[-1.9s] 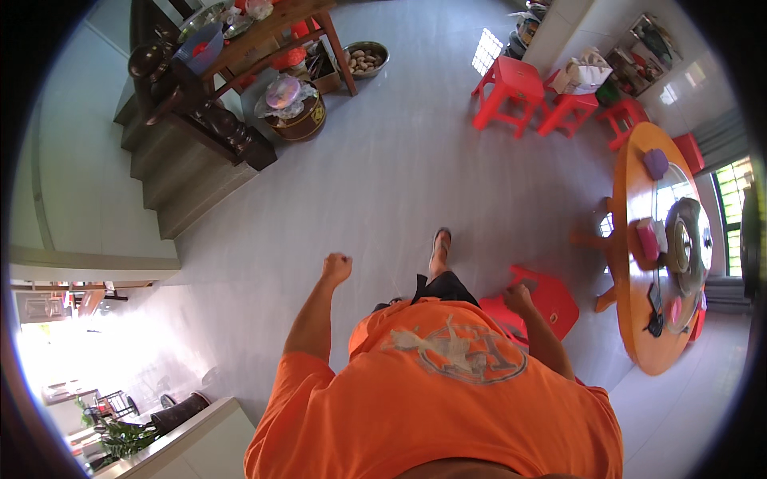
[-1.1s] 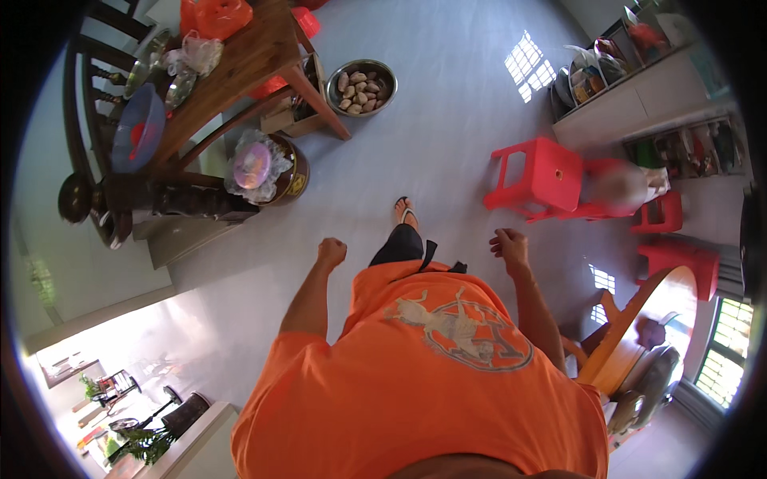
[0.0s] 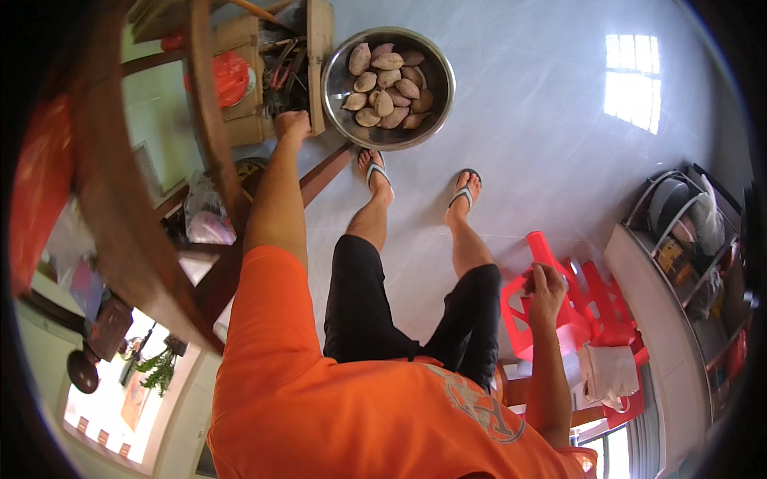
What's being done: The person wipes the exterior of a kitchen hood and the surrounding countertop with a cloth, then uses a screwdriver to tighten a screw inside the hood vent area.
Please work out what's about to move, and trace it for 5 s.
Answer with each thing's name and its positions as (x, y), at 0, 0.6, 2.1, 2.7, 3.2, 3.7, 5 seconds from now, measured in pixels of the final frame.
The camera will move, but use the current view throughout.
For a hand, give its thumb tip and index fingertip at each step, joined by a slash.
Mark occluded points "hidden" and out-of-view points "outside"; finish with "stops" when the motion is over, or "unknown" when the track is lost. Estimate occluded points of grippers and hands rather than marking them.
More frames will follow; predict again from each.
green-handled screwdriver: hidden hidden (287, 460) (280, 463) (270, 443) (289, 446) (311, 450)
left hand: (302, 110)/(306, 116) (293, 96)/(290, 98) (259, 473)/(248, 456) (282, 470)/(279, 466) (285, 453)/(284, 450) (307, 455)/(305, 453) (321, 456)/(321, 454)
right hand: (537, 266)/(532, 266) (537, 260)/(535, 261) (337, 466)/(328, 445) (278, 456)/(273, 450) (259, 437)/(260, 433) (278, 442)/(279, 439) (304, 447)/(305, 446)

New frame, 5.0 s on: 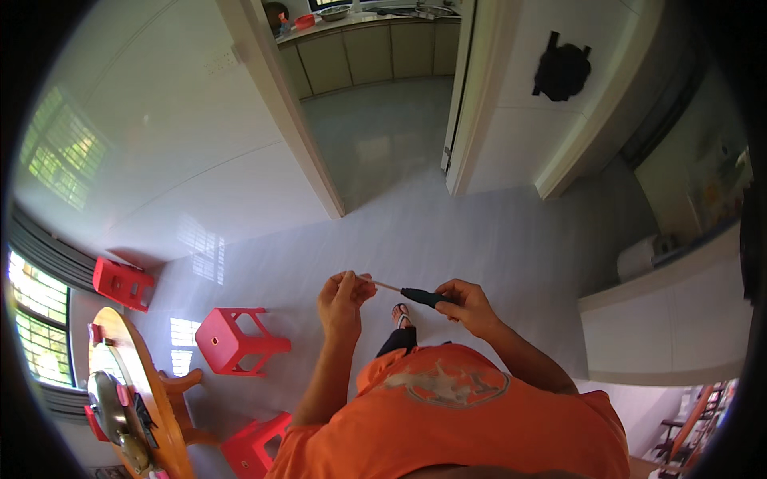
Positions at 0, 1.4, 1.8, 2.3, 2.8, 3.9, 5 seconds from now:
green-handled screwdriver: (406, 292) (344, 36) (317, 35) (258, 46) (226, 50) (184, 50) (171, 47)
left hand: (350, 275)/(356, 274) (320, 33)/(323, 35) (295, 37)/(298, 38) (242, 54)/(243, 54) (214, 55)/(215, 55) (178, 53)/(180, 52) (167, 50)/(168, 49)
right hand: (437, 307)/(436, 296) (360, 34)/(359, 37) (330, 32)/(329, 34) (268, 39)/(268, 42) (235, 46)/(235, 46) (190, 46)/(191, 47) (175, 45)/(177, 43)

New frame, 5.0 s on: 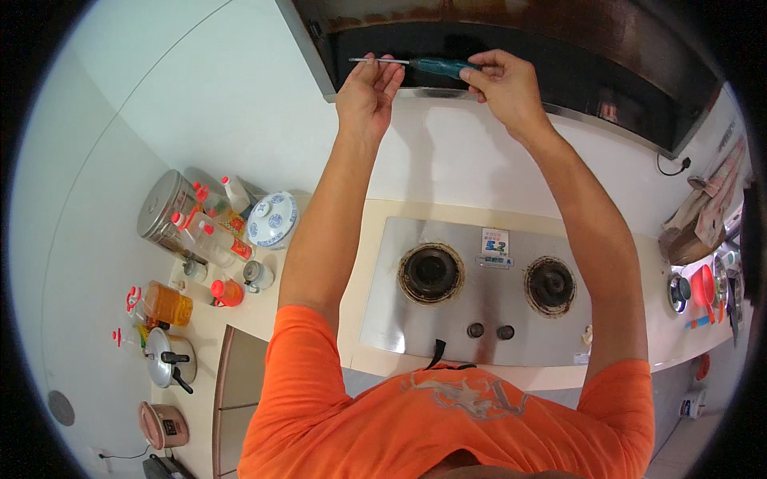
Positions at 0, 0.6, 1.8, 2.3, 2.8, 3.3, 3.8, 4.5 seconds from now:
green-handled screwdriver: (416, 63) (385, 37) (374, 37) (376, 36) (380, 30) (376, 32) (377, 33) (383, 41)
left hand: (370, 58)/(376, 56) (347, 40)/(347, 36) (333, 41)/(335, 36) (336, 39)/(342, 35) (364, 29)/(369, 30) (359, 32)/(363, 29) (353, 35)/(359, 31) (352, 37)/(357, 35)
right hand: (463, 73)/(469, 63) (427, 39)/(432, 34) (412, 41)/(420, 44) (419, 42)/(421, 34) (421, 28)/(432, 22) (423, 35)/(429, 30) (417, 28)/(423, 47) (413, 35)/(426, 52)

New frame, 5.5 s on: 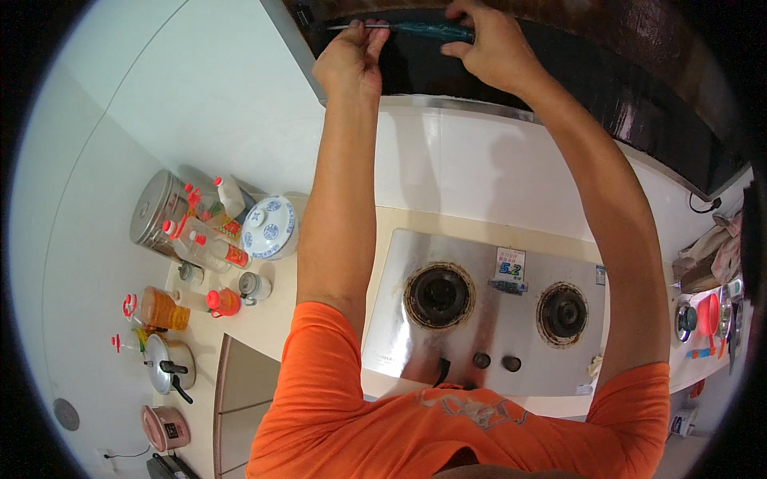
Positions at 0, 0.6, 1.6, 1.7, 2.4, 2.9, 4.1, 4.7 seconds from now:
green-handled screwdriver: (397, 26) (401, 27) (396, 29) (397, 28) (391, 24) (416, 22) (372, 27) (373, 24)
left hand: (353, 25)/(358, 21) (355, 24)/(361, 19) (347, 26)/(353, 18) (345, 27)/(351, 19) (310, 27)/(322, 19) (333, 25)/(339, 14) (309, 28)/(321, 17) (309, 23)/(321, 16)
right hand: (450, 31)/(457, 16) (450, 33)/(470, 22) (445, 44)/(455, 22) (441, 44)/(454, 21) (436, 38)/(435, 7) (448, 45)/(448, 23) (418, 38)/(422, 14) (420, 28)/(423, 18)

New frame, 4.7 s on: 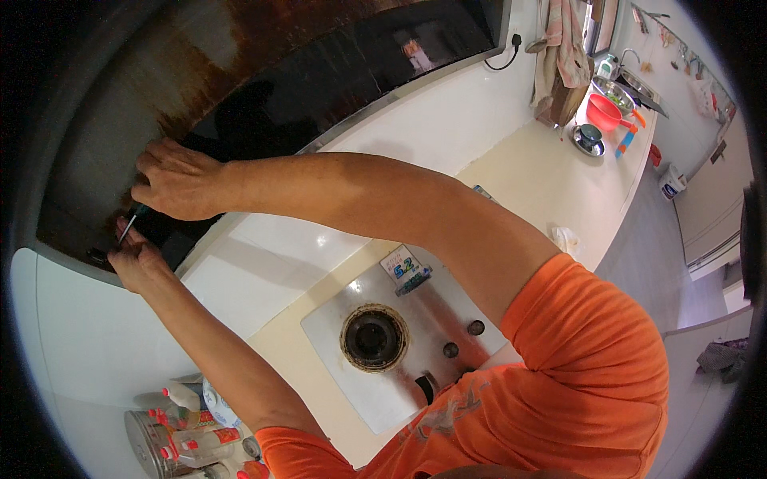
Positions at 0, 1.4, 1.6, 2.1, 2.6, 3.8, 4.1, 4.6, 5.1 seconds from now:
green-handled screwdriver: (140, 211) (402, 236) (407, 253) (480, 290) (493, 317) (531, 303) (530, 282) (507, 235) (468, 103)
small metal screw: hidden hidden hidden (297, 384) hidden (310, 405) (310, 405) hidden hidden
left hand: (111, 239)/(114, 225) (258, 336)/(254, 330) (262, 370)/(259, 364) (298, 393)/(293, 382) (321, 401)/(320, 397) (283, 414)/(281, 414) (304, 428)/(301, 425) (504, 306)/(479, 283) (459, 144)/(437, 121)
right hand: (155, 201)/(153, 188) (426, 254)/(423, 236) (433, 271)/(429, 252) (496, 312)/(494, 294) (509, 339)/(509, 324) (544, 323)/(542, 313) (534, 306)/(522, 296) (504, 270)/(499, 253) (478, 76)/(472, 82)

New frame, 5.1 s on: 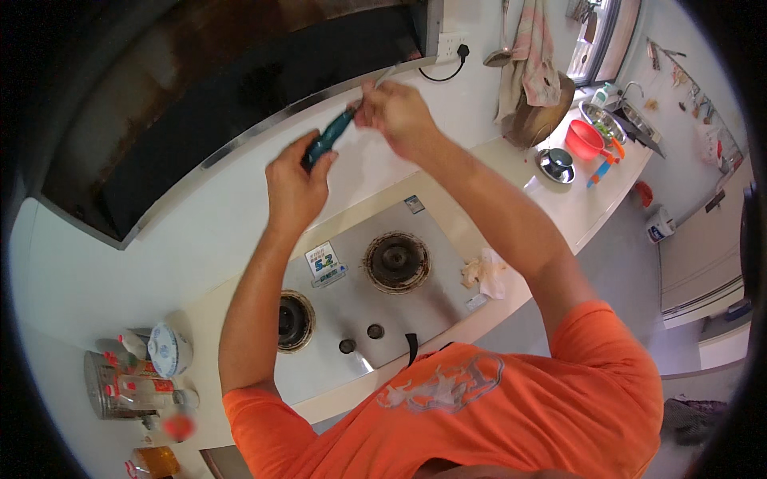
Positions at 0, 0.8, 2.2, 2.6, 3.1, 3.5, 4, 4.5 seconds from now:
green-handled screwdriver: (348, 115) (361, 26) (365, 18) stops
left hand: (329, 154)/(314, 132) (327, 45)/(326, 28) (328, 35)/(330, 18) (332, 34)/(333, 16) (333, 36)/(331, 21) (332, 36)/(330, 21) (329, 34)/(339, 23) (334, 33)/(332, 16)
right hand: (363, 88)/(360, 94) (391, 13)/(386, 12) (392, 11)/(388, 10) stops

